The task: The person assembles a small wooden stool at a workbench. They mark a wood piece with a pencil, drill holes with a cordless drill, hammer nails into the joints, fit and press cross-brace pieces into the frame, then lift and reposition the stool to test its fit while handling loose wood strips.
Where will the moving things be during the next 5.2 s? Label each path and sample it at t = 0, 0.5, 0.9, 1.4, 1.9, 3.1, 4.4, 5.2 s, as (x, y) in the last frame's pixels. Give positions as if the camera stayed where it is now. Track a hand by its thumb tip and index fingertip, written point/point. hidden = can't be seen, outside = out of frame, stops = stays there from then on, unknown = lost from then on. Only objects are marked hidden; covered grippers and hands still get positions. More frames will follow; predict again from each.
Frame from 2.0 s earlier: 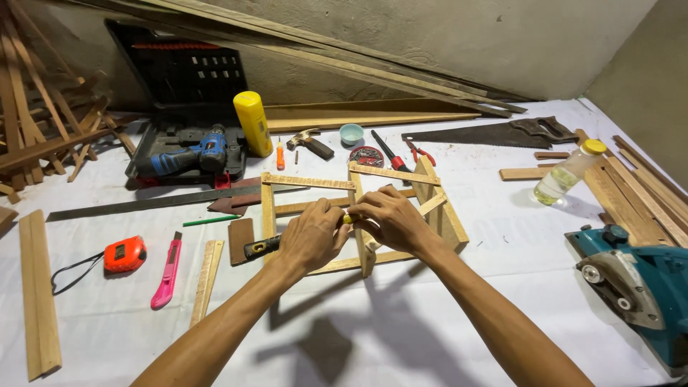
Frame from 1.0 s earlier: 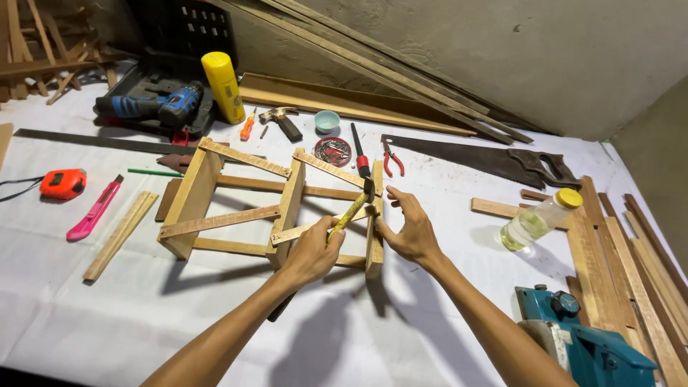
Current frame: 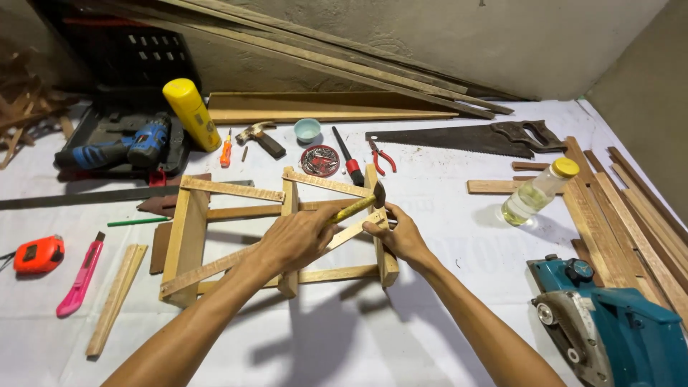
small wooden three-tier stool: (288, 231) (287, 237) (290, 227) (293, 219) (293, 218) (290, 215) (291, 218) (294, 222)
hammer with yellow and black handle: (320, 226) (314, 193) (320, 175) (340, 168) (344, 164) (341, 166) (346, 167) (339, 174)
left hand: (337, 228)/(336, 209) (331, 199)/(344, 186) (346, 177)/(329, 186) (366, 174)/(348, 180) (369, 171)/(350, 176) (371, 174)/(348, 179) (362, 161)/(355, 176) (366, 176)/(345, 186)
right hand: (364, 226)/(380, 205) (364, 224)/(372, 218) (368, 221)/(370, 222) (370, 226)/(376, 217) (371, 226)/(376, 220) (369, 223)/(375, 221) (372, 224)/(378, 229) (371, 226)/(377, 227)

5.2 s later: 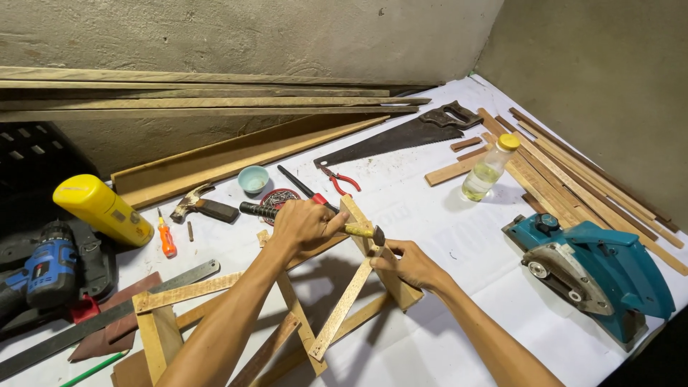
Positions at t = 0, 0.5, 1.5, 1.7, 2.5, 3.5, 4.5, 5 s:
hammer with yellow and black handle: (317, 221) (318, 219) (314, 222) (305, 222) (392, 221) (457, 292) (465, 293) (465, 293)
left hand: (348, 216)/(326, 230) (354, 213)/(332, 227) (348, 218)/(316, 237) (341, 208)/(320, 229) (441, 214)/(400, 235) (483, 284)/(471, 274) (322, 318)/(312, 291) (291, 325)/(279, 313)
right hand: (370, 263)/(373, 260) (370, 264)/(377, 265) (369, 263)/(371, 258) (371, 261)/(371, 254) (458, 242)/(452, 223) (491, 251)/(494, 243) (348, 309)/(322, 282) (318, 351)/(296, 311)

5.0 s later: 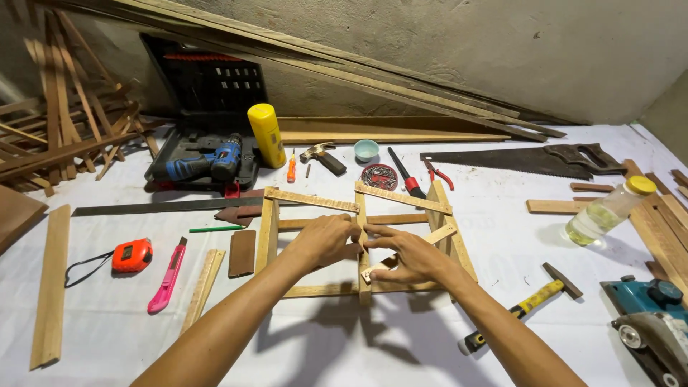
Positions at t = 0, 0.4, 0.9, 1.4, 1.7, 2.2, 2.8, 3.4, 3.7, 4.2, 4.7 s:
small wooden three-tier stool: (361, 239) (364, 245) (365, 244) (366, 245) (365, 242) (364, 244) (362, 237) (373, 237) (378, 242) (363, 207) (376, 202)
left hand: (359, 251)/(354, 240) (360, 240)/(352, 213) (343, 208)/(348, 205) (353, 219)/(342, 217) (376, 239)/(369, 232) (382, 252)/(371, 222) (369, 244)/(364, 203) (373, 236)/(368, 196) (379, 238)/(373, 198) (371, 224)/(369, 180) (377, 225)/(385, 197)
right hand: (371, 277)/(366, 247) (363, 236)/(370, 218) (359, 236)/(370, 210) (360, 237)/(364, 213) (379, 255)/(384, 242) (414, 267)/(409, 233) (465, 241)/(471, 206) (491, 227)/(477, 222) (508, 240)/(468, 237) (464, 278)/(449, 276) (457, 260)/(468, 258)

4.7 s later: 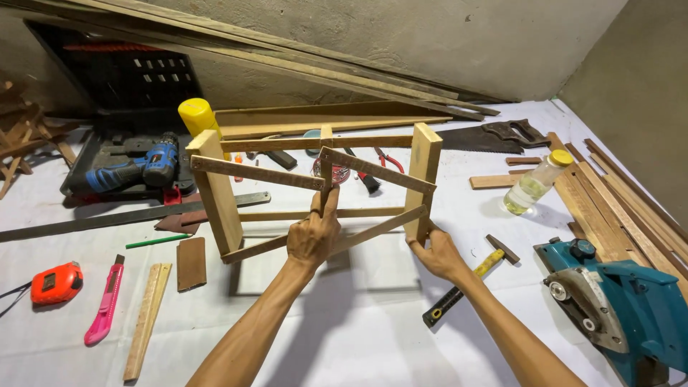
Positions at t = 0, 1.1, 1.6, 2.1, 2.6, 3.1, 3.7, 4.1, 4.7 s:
small wooden three-tier stool: (325, 191) (326, 211) (326, 215) (326, 214) (313, 200) (322, 186) (319, 164) (330, 162) (329, 164)
left hand: (327, 215)/(331, 186) (336, 255)/(343, 231) (326, 262)/(321, 255) (334, 226)/(321, 180) (313, 184)/(294, 147) (303, 158)/(280, 125) (273, 148)/(247, 135) (284, 169)/(262, 156) (293, 179)/(263, 166)
right hand: (407, 239)/(418, 235) (399, 260)/(407, 240) (407, 234)/(418, 211) (411, 232)/(417, 231) (421, 197)/(429, 175) (440, 225)/(421, 232) (390, 189)/(381, 169) (388, 185)/(384, 153) (389, 191)/(393, 149)

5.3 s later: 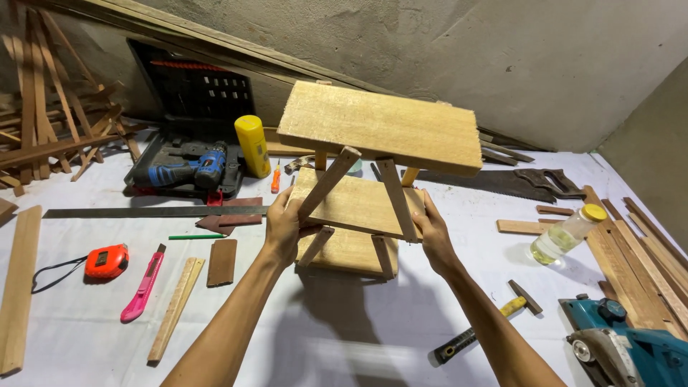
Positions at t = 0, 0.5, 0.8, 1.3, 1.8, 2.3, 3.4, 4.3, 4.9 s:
small wooden three-tier stool: (358, 200) (345, 208) (345, 211) (337, 207) (340, 202) (339, 207) (339, 221) stops
left hand: (303, 198)/(306, 186) (288, 210)/(286, 194) (277, 208)/(281, 197) (270, 193)/(281, 208) (302, 156)/(294, 179) (342, 175)/(333, 189) (323, 259)/(303, 268) (332, 256)/(336, 239) (346, 257)/(337, 246)
right hand: (414, 214)/(423, 191) (404, 220)/(407, 197) (405, 222)/(412, 199) (396, 227)/(402, 207) (375, 239)/(372, 233) (370, 265)/(364, 264) (328, 204)/(344, 217) (338, 221)/(350, 223) (342, 223)/(350, 223)

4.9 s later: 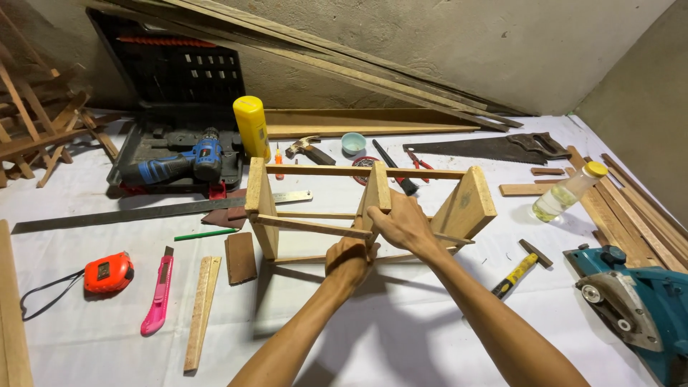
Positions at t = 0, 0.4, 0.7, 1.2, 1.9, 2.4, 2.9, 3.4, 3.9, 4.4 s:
small wooden three-tier stool: (370, 211) (376, 187) (363, 160) (362, 177) (369, 191) (373, 194) (324, 190) (197, 231) (103, 251) outside
left hand: (378, 245)/(364, 235) (362, 223)/(360, 214) (355, 180)/(359, 155) (367, 200)/(376, 177) (343, 253)/(317, 263) (332, 200)/(312, 181) (272, 196)/(270, 191) (123, 251)/(120, 257) (6, 296)/(27, 292) outside
right hand: (375, 211)/(379, 209) (387, 181)/(392, 190) (416, 142)/(400, 157) (424, 190)/(400, 195) (426, 207)/(415, 199) (421, 202)/(416, 188) (390, 192)/(377, 175) (276, 188)/(271, 204) (184, 191)/(186, 209) outside

